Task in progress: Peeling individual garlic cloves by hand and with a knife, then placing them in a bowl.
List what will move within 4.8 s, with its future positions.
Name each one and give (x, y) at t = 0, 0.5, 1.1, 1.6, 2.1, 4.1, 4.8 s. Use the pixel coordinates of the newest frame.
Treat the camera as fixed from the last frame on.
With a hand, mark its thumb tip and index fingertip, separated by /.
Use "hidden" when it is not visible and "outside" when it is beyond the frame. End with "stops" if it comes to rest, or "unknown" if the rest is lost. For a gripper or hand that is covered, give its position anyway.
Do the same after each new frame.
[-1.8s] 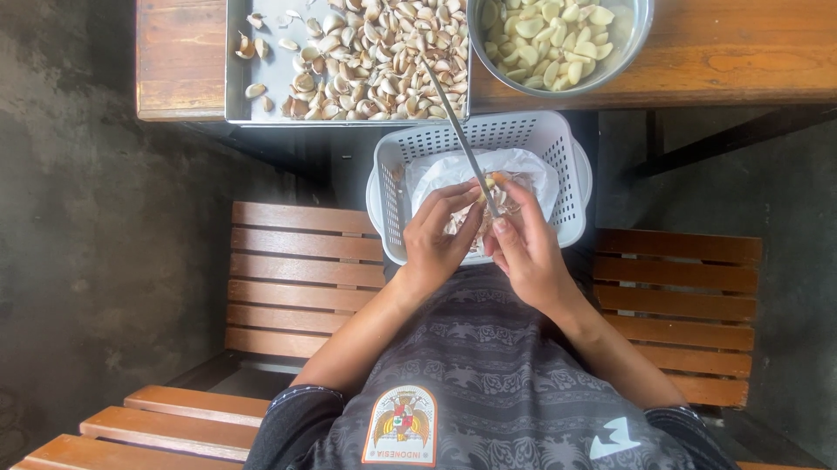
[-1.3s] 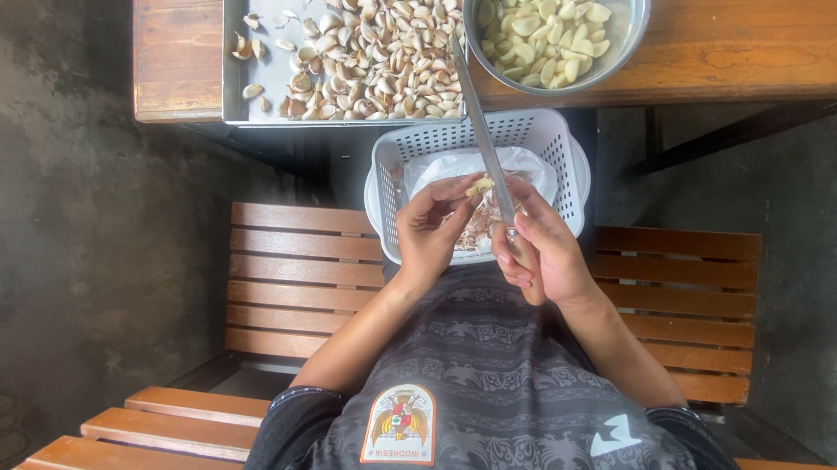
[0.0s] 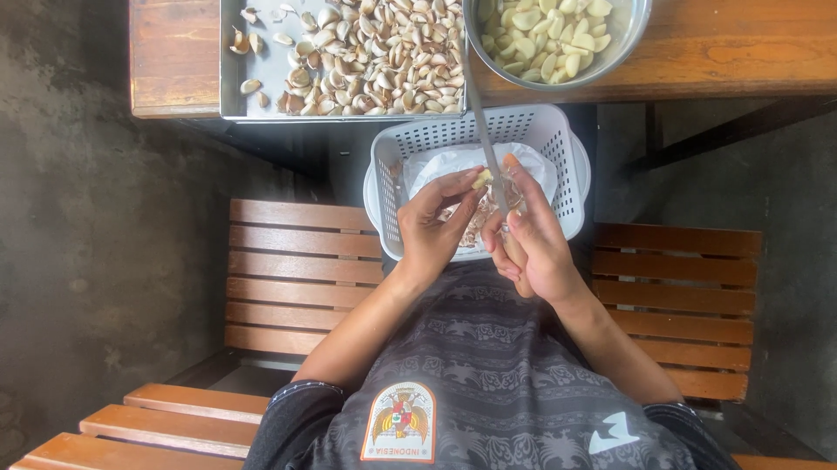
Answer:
long knife with wooden handle: (493, 167) (475, 174) (487, 162) (500, 163) (536, 167) (496, 176) (491, 182)
left hand: (484, 192)/(476, 175) (481, 194)/(474, 178) (490, 195)/(489, 185) (470, 177)/(467, 164) (504, 54)/(489, 4) unknown
right hand: (511, 213)/(505, 161) (500, 220)/(510, 159) (508, 207)/(497, 165) (522, 206)/(513, 164) (543, 205)/(535, 165) (513, 219)/(501, 190) (512, 227)/(500, 186)

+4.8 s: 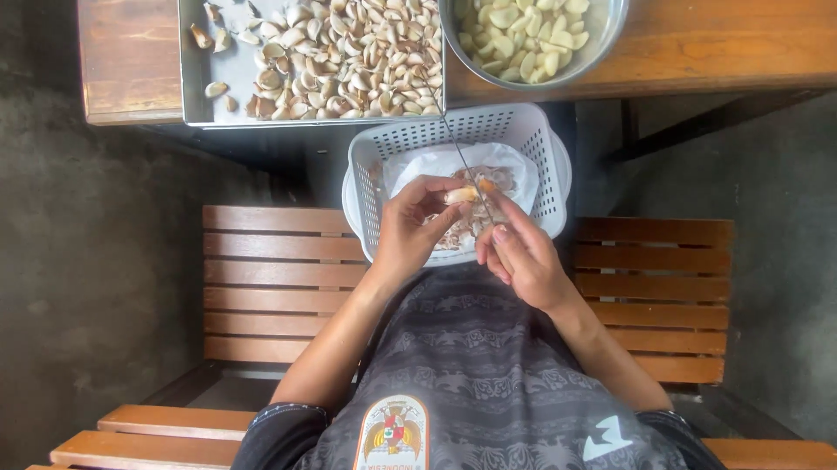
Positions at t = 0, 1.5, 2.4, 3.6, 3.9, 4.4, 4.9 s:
long knife with wooden handle: (476, 185) (464, 179) (484, 187) (457, 186) stops
garlic clove: (462, 196) (460, 196) (431, 177) (449, 205) stops
left hand: (468, 207)/(459, 182) (458, 207)/(462, 197) (432, 188)/(427, 176) (454, 215)/(447, 195) stops
right hand: (499, 231)/(485, 189) (485, 219)/(469, 191) (501, 218)/(481, 199) (486, 225)/(462, 194) stops

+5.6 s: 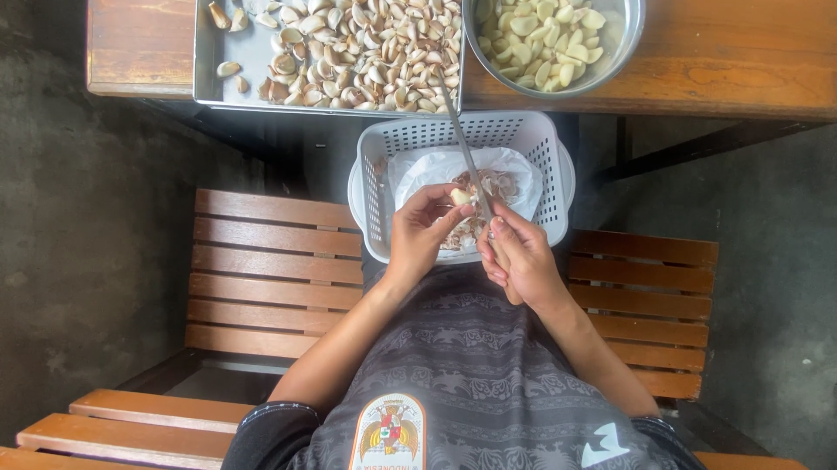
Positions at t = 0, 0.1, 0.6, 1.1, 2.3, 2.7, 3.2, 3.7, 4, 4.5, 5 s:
long knife with wooden handle: (480, 189) (490, 187) (461, 195) (478, 184) (457, 195) (461, 194) (469, 191) (467, 191) (463, 186) (457, 193) (472, 189)
left hand: (472, 210)/(460, 189) (468, 207)/(459, 189) (465, 214)/(455, 193) (463, 210)/(462, 189) (462, 212)/(462, 192) (463, 210)/(462, 190) (457, 205)/(459, 192) (452, 203)/(452, 172) (461, 206)/(448, 173) (461, 212)/(451, 196) (457, 212)/(455, 190)
right hand: (497, 221)/(479, 192) (503, 219)/(487, 190) (486, 228)/(468, 197) (500, 220)/(481, 191) (485, 232)/(468, 197) (484, 228)/(466, 199) (490, 223)/(474, 195) (488, 226)/(471, 192) (489, 226)/(470, 194) (479, 225)/(460, 197) (492, 220)/(475, 193)

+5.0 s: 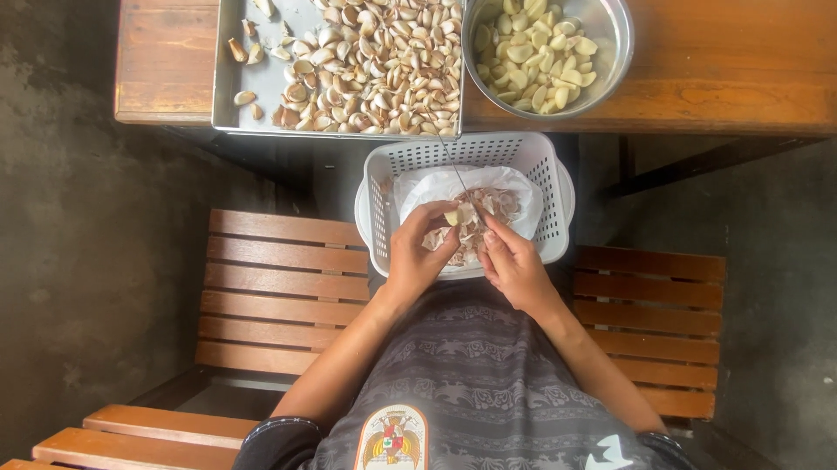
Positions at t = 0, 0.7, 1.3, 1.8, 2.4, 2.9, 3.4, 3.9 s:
long knife with wooden handle: (472, 206) (496, 213) (458, 211) (461, 209) (466, 214) (480, 202) (476, 214) (491, 198)
garlic clove: (452, 217) (435, 209) (450, 215) (455, 217) (459, 217) (457, 212) (459, 216) (465, 213)
left hand: (457, 229)/(455, 207) (441, 216)/(431, 199) (460, 226)/(446, 207) (466, 228)/(449, 212) (466, 230)/(451, 216) (465, 226)/(449, 213) (471, 228)/(452, 213) (454, 217)/(462, 203)
right hand: (491, 236)/(475, 210) (505, 234)/(496, 208) (479, 241)/(465, 209) (481, 240)/(467, 210) (480, 241)/(466, 212) (494, 230)/(471, 211) (488, 237)/(471, 209) (505, 225)/(479, 220)

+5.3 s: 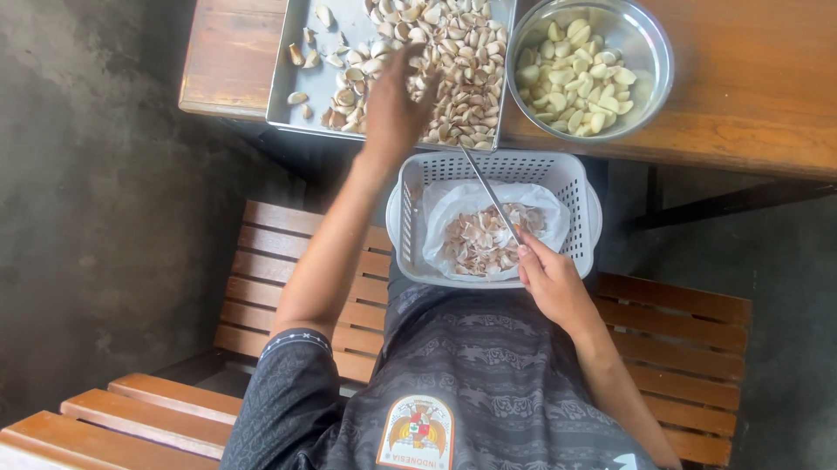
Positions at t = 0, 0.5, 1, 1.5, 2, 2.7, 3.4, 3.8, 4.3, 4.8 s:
long knife with wooden handle: (509, 223) (508, 220) (503, 217) (502, 219) (516, 215) (492, 215) (491, 219) (494, 221) (503, 217) (495, 221)
garlic clove: hidden hidden hidden hidden (427, 117) (481, 217) (485, 224) stops
right hand: (522, 250)/(514, 227) (526, 253)/(516, 234) (522, 252)/(512, 232) (519, 258)/(514, 232) (527, 242)/(508, 217) (512, 248)/(494, 223) stops

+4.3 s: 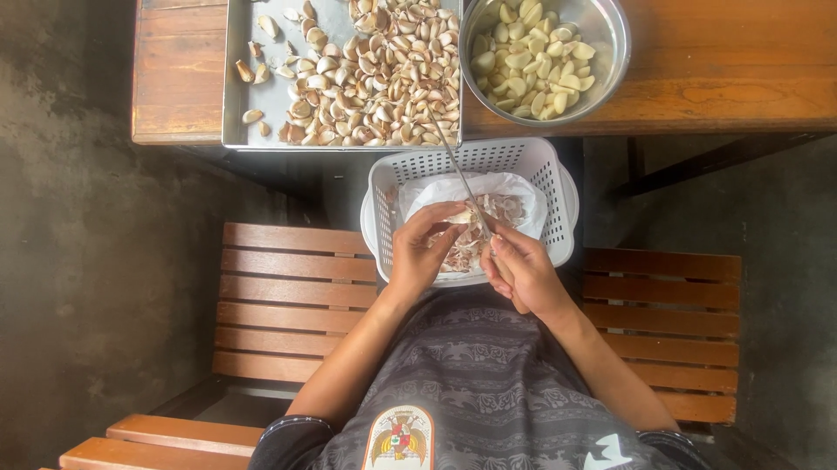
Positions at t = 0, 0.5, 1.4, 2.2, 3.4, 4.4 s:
long knife with wooden handle: (477, 209) (470, 215) (475, 217) (481, 210) (476, 216) (497, 216)
left hand: (466, 225)/(465, 207) (465, 229)/(464, 211) (464, 224)/(464, 208) (465, 224)/(461, 202) (480, 234)/(465, 208) (470, 231)/(465, 210)
right hand: (496, 238)/(474, 215) (494, 243)/(474, 219) (490, 242)/(472, 215) (496, 234)/(478, 211) (493, 242)/(475, 218) (506, 235)/(493, 211)

